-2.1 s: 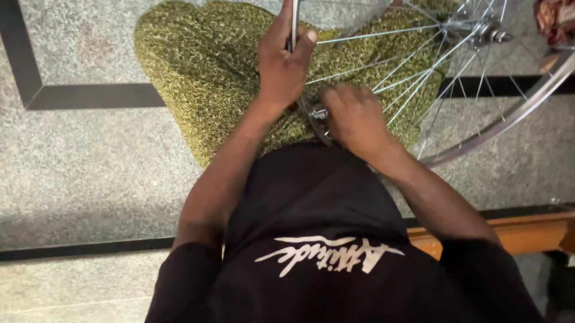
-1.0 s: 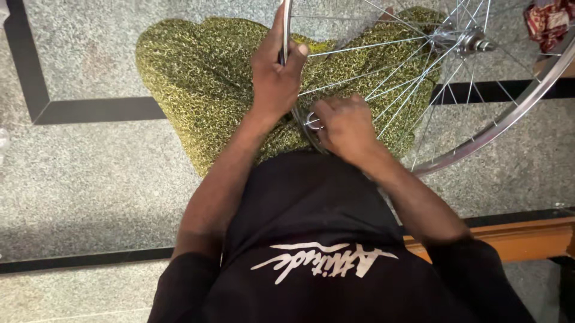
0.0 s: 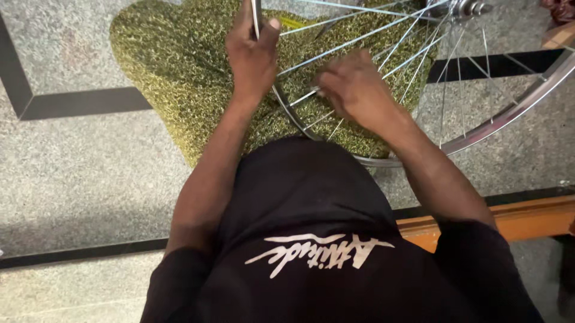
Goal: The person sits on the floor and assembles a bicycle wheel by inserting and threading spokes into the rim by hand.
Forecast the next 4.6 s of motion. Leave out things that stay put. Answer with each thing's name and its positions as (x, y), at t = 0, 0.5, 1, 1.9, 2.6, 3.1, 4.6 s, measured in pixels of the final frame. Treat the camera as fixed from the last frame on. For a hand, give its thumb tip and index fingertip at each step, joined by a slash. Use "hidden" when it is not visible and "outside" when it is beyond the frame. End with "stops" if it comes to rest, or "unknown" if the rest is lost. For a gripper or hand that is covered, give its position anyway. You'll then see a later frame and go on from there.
ring-shaped metal spoke wrench: (322, 90) (310, 102) (305, 109) (303, 107) (303, 114) (328, 73) (306, 102)
left hand: (272, 26)/outside (276, 25)/outside (283, 28)/outside (283, 33)/outside (283, 38)/outside (283, 9)/outside (289, 34)/outside
right hand: (324, 86)/(322, 85) (310, 104)/(309, 98) (319, 111)/(311, 97) (319, 107)/(309, 92) (312, 107)/(306, 98) (342, 89)/(338, 83) (317, 122)/(313, 105)

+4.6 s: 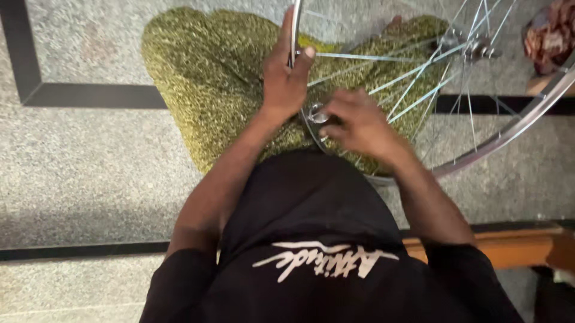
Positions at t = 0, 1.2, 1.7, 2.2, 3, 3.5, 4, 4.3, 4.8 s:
ring-shaped metal spoke wrench: (318, 113) (318, 118) (319, 115) (322, 83) (314, 118) stops
left hand: (311, 48)/(288, 8) (308, 53)/(287, 17) (312, 49)/(286, 14) (304, 13)/outside (297, 58)/(277, 24) (302, 49)/(280, 15) (300, 54)/(278, 18) (300, 51)/(278, 13) (301, 55)/(281, 19)
right hand: (326, 134)/(326, 117) (319, 130)/(327, 129) (322, 130)/(324, 123) (343, 100)/(334, 91) (318, 126)/(321, 123) (323, 108)/(318, 100) (321, 132)/(314, 114) (326, 120)/(318, 106) (319, 131)/(320, 124)

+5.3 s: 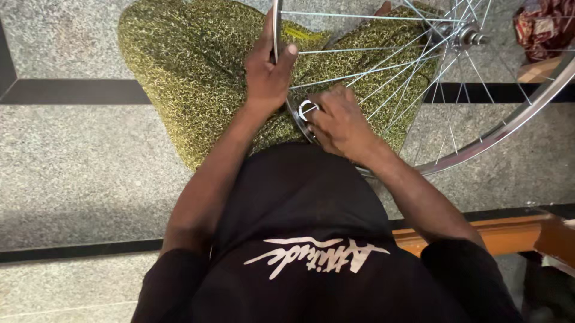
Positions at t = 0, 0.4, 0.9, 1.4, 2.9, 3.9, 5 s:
silver spoked bicycle wheel: (456, 34) (454, 35) (465, 26) (460, 31) (458, 34) (452, 33) (449, 33)
ring-shaped metal spoke wrench: (308, 110) (304, 106) (316, 108) (318, 116) (321, 115) (329, 113) (302, 115)
left hand: (295, 45)/(273, 8) (294, 61)/(271, 24) (305, 29)/outside (304, 42)/(283, 1) (310, 43)/(282, 6) (295, 15)/outside (264, 31)/(278, 41)
right hand: (311, 126)/(315, 119) (312, 110)/(310, 104) (323, 102)/(323, 97) (327, 117)/(325, 99) (320, 130)/(326, 125) (328, 126)/(327, 102) (314, 127)/(308, 112)

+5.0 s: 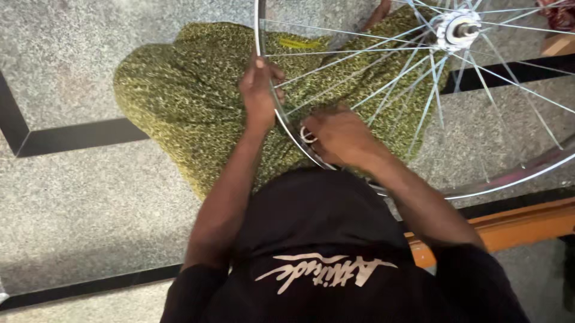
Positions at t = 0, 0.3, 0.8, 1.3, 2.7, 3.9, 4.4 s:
ring-shaped metal spoke wrench: (308, 134) (305, 141) (306, 134) (309, 129) (322, 113) (299, 137) (313, 138)
left hand: (259, 60)/(275, 65) (265, 62)/(277, 69) (266, 51)/(280, 59) (280, 51)/(266, 28) (288, 34)/(270, 4) (276, 71)/(254, 44) (282, 67)/(256, 32)
right hand: (321, 145)/(314, 130) (314, 133)/(312, 126) (321, 138)/(312, 124) (320, 134)/(317, 119) (322, 123)/(329, 120) (312, 139)/(301, 130) (315, 151)/(315, 144)

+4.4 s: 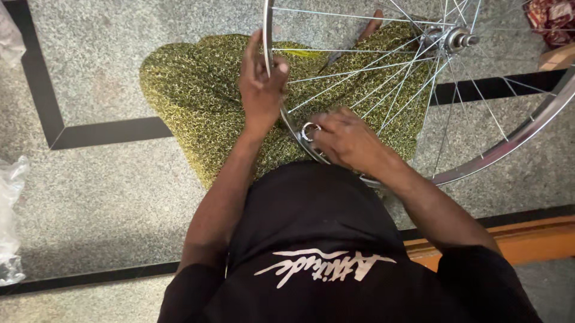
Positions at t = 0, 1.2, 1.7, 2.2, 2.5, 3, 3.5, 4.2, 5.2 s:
silver spoked bicycle wheel: (447, 39) (435, 26) (439, 26) (430, 26) (435, 24) (441, 23) (443, 21) (443, 18) (448, 17)
ring-shaped metal spoke wrench: (311, 132) (312, 121) (313, 123) (312, 123) (313, 125) (317, 128) (306, 118) (307, 124) (312, 125)
left hand: (284, 65)/(260, 33) (291, 21)/(286, 36) (292, 24)/(284, 36) (284, 28)/(281, 28) (288, 27)/(281, 38) (289, 36)/(279, 10) (281, 42)/(275, 24) (279, 39)/(264, 10) (285, 38)/(263, 4)
right hand: (312, 145)/(312, 137) (321, 136)/(327, 130) (322, 133)/(321, 131) (331, 140)/(321, 132) (323, 131)/(312, 117) (329, 137)/(323, 130) (310, 116)/(310, 113) (318, 120)/(309, 107) (320, 118)/(316, 109)

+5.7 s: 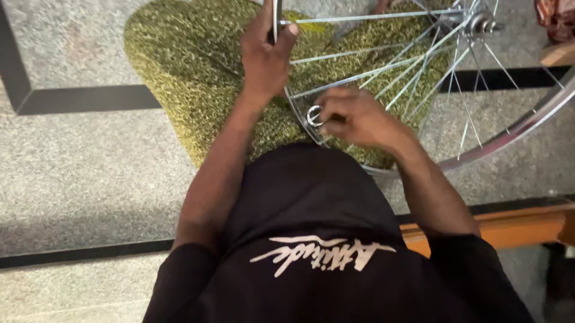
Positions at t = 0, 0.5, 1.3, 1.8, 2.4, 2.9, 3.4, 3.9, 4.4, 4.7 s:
silver spoked bicycle wheel: (467, 21) (464, 26) (460, 31) (465, 29) (469, 15) (461, 24) (457, 26) (460, 25) stops
left hand: (292, 27)/outside (294, 27)/outside (297, 36)/outside (299, 31)/outside (302, 27)/outside (308, 32)/outside stops
right hand: (322, 130)/(325, 122) (322, 118)/(305, 100) (320, 136)/(320, 128) (320, 114)/(316, 108) (329, 127)/(317, 106) (329, 136)/(320, 109) (324, 132)/(324, 119) (326, 132)/(333, 124) (328, 119)/(324, 107) (328, 134)/(328, 130)

